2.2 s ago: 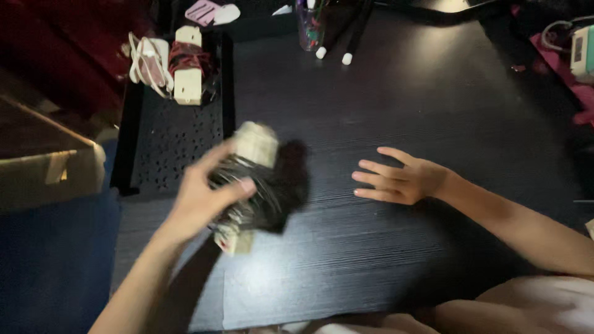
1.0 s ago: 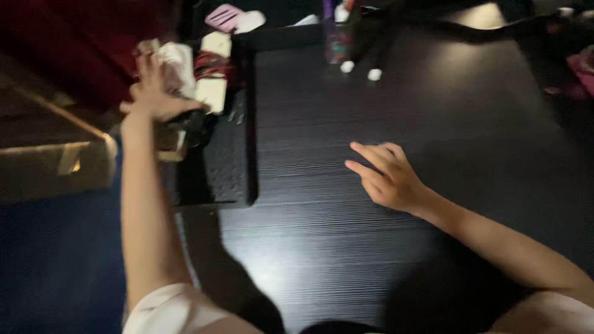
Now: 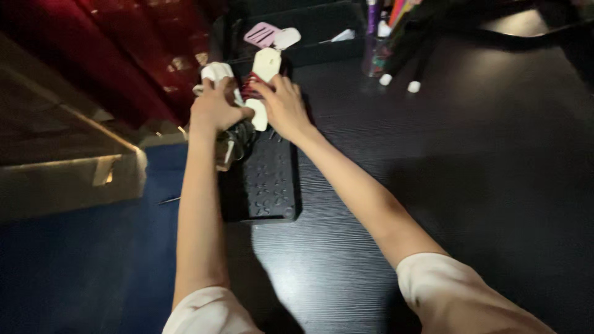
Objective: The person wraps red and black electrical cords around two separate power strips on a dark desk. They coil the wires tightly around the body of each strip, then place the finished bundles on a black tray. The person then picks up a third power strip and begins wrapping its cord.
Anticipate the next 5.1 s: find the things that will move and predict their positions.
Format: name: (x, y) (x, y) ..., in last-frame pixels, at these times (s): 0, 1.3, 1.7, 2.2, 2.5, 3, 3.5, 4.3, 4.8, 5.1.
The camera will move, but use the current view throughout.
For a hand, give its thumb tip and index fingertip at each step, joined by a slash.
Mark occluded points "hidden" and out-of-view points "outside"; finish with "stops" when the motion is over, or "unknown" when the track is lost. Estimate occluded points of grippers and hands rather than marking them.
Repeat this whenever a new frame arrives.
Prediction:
white power strip with black cord: (234, 141) (277, 73) (442, 154) (430, 219) (436, 214) (423, 207) (423, 207) (423, 207) (415, 201) (431, 204)
cream power strip with red cord: (261, 89) (491, 180) (485, 177) (512, 177) stops
white and pink device with white cord: (219, 79) (328, 158) (328, 158) (328, 158) (328, 158) (254, 139) (277, 113) (372, 176) (386, 168) (386, 168)
left hand: (249, 116)/(229, 81) (269, 27)/(256, 36) (494, 28)/(442, 41) (465, 184)/(441, 179) (448, 208)/(437, 165) (274, 127)/(241, 118) (269, 84)/(259, 88) (383, 138)/(360, 140) (431, 233)/(438, 180) (450, 206)/(429, 167)
right hand: (266, 102)/(254, 83) (479, 177)/(480, 158) (489, 211)/(482, 158) (426, 247)/(462, 196) (426, 247)/(445, 214) (418, 239)/(422, 214) (428, 228)/(439, 213) (470, 216)/(473, 206) (481, 222)/(489, 210) (458, 285)/(478, 250)

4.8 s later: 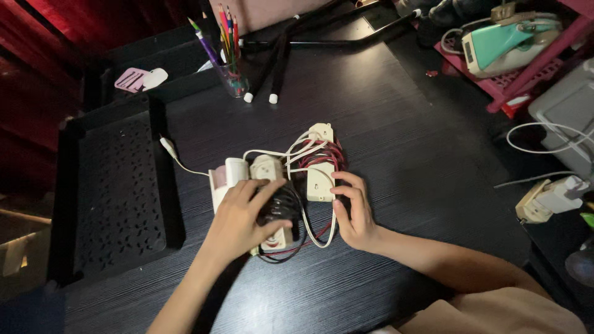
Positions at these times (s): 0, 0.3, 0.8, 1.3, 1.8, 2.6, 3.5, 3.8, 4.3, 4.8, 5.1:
white power strip with black cord: (273, 202) (277, 202) (296, 211) (304, 215) (360, 192) (337, 151) (353, 104) (341, 126) (336, 127) (371, 107) (437, 67)
left hand: (290, 226)/(281, 178) (286, 199)/(259, 171) (281, 209)/(273, 188) (264, 209)/(244, 190) (199, 178)/(199, 173) (331, 207)/(295, 124) (287, 193)/(290, 172) (302, 178)/(266, 113) (298, 176)/(283, 151) (268, 164)/(267, 192) (216, 152)/(224, 174)
right hand: (336, 201)/(336, 190) (322, 265)/(322, 228) (316, 240)/(328, 196) (349, 208)/(345, 192) (404, 177)/(395, 167) (363, 120)/(367, 92) (390, 62)/(377, 59) (356, 93)/(348, 73) (350, 88)/(338, 76) (404, 67)/(392, 54) (481, 42)/(456, 33)

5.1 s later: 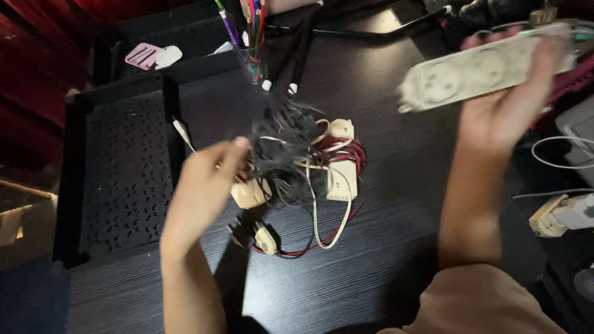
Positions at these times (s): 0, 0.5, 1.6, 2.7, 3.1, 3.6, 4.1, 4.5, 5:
white power strip with black cord: (484, 71) (563, 91) (390, 157) (391, 149) stops
left hand: (244, 142)/(249, 165) (54, 141)/(72, 138) (186, 155)/(190, 190) (336, 256)/(305, 151) (238, 188)/(234, 131) (154, 150)/(142, 126) (265, 195)/(263, 153) (342, 227)/(277, 108) (113, 143)/(53, 115)
right hand: (547, 49)/(518, 35) outside (358, 129)/(371, 113) (334, 157)/(327, 140) (496, 48)/(490, 47) (451, 72)/(437, 53) (339, 162)/(319, 132) (340, 135)/(335, 142) (582, 53)/(565, 50)

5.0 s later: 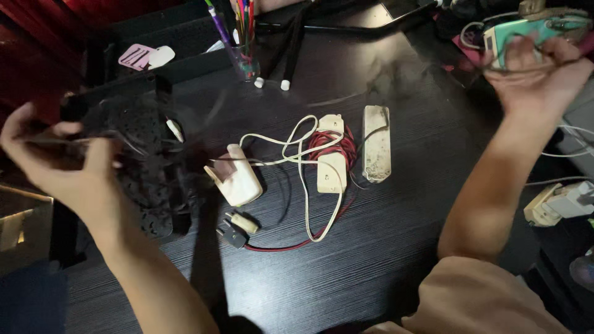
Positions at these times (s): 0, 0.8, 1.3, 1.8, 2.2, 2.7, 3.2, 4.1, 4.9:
cream power strip with red cord: (331, 153) (331, 153) (331, 153) (331, 153) (331, 153) (331, 153) (331, 153) (327, 133) (269, 140)
left hand: (104, 146)/(43, 119) (218, 179)/(160, 132) (257, 200)/(214, 138) (76, 165)/(19, 131) outside/(27, 195) (219, 126)/(201, 108) (258, 143)/(238, 131) (288, 159)/(272, 135) (304, 170)/(286, 137)
right hand: (568, 45)/(551, 43) (378, 111)/(347, 81) (313, 166)/(308, 159) (537, 36)/(537, 65) (587, 32)/(572, 61) (428, 47)/(437, 68) (360, 145)/(345, 142) (334, 136)/(328, 117) (321, 151)/(316, 137)

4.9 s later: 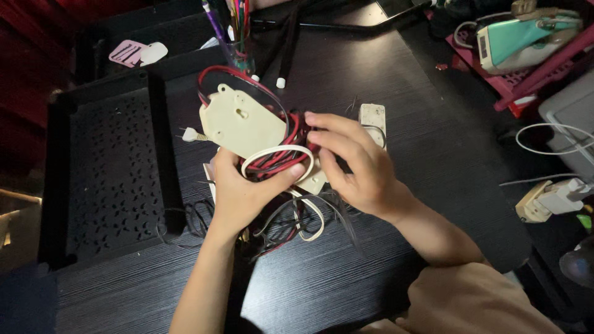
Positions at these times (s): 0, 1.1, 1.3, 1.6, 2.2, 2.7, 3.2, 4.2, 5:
cream power strip with red cord: (263, 139) (230, 139) (230, 144) (235, 149) (258, 146) (248, 164) (258, 140) (389, 86) (352, 133)
left hand: (298, 169)/(280, 136) (227, 138)/(230, 107) (213, 129)/(233, 107) (226, 143)/(239, 122) (267, 166)/(250, 124) (270, 183)/(234, 133) (254, 160)/(247, 124) (249, 251)/(277, 149) (340, 186)/(302, 115)
right hand: (316, 150)/(311, 135) (312, 161)/(299, 154) (330, 164)/(301, 158) (312, 159)/(298, 134) (320, 129)/(311, 135) (324, 124)/(312, 128) (354, 106)/(322, 99) (423, 70)/(442, 36) (393, 97)/(375, 99)

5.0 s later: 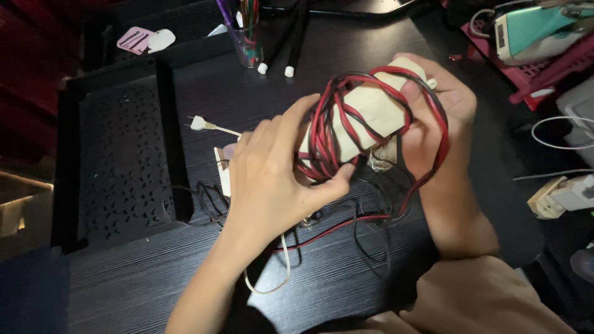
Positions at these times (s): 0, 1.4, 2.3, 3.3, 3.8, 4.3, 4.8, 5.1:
cream power strip with red cord: (362, 119) (338, 186) (181, 125) (273, 159) (313, 172) (440, 77) (348, 139) (341, 140)
left hand: (348, 173)/(311, 100) (309, 232)/(305, 152) (257, 158)/(136, 147) (298, 195)/(248, 134) (276, 164)/(279, 155) (155, 130)/(201, 159) (329, 190)/(311, 122) (300, 186)/(297, 124)
right hand: (405, 82)/(386, 86) (417, 90)/(404, 95) (311, 188)/(303, 132) (335, 135)/(331, 91) (340, 142)/(332, 119) (474, 53)/(499, 34) (381, 119)/(384, 94) (368, 135)/(370, 100)

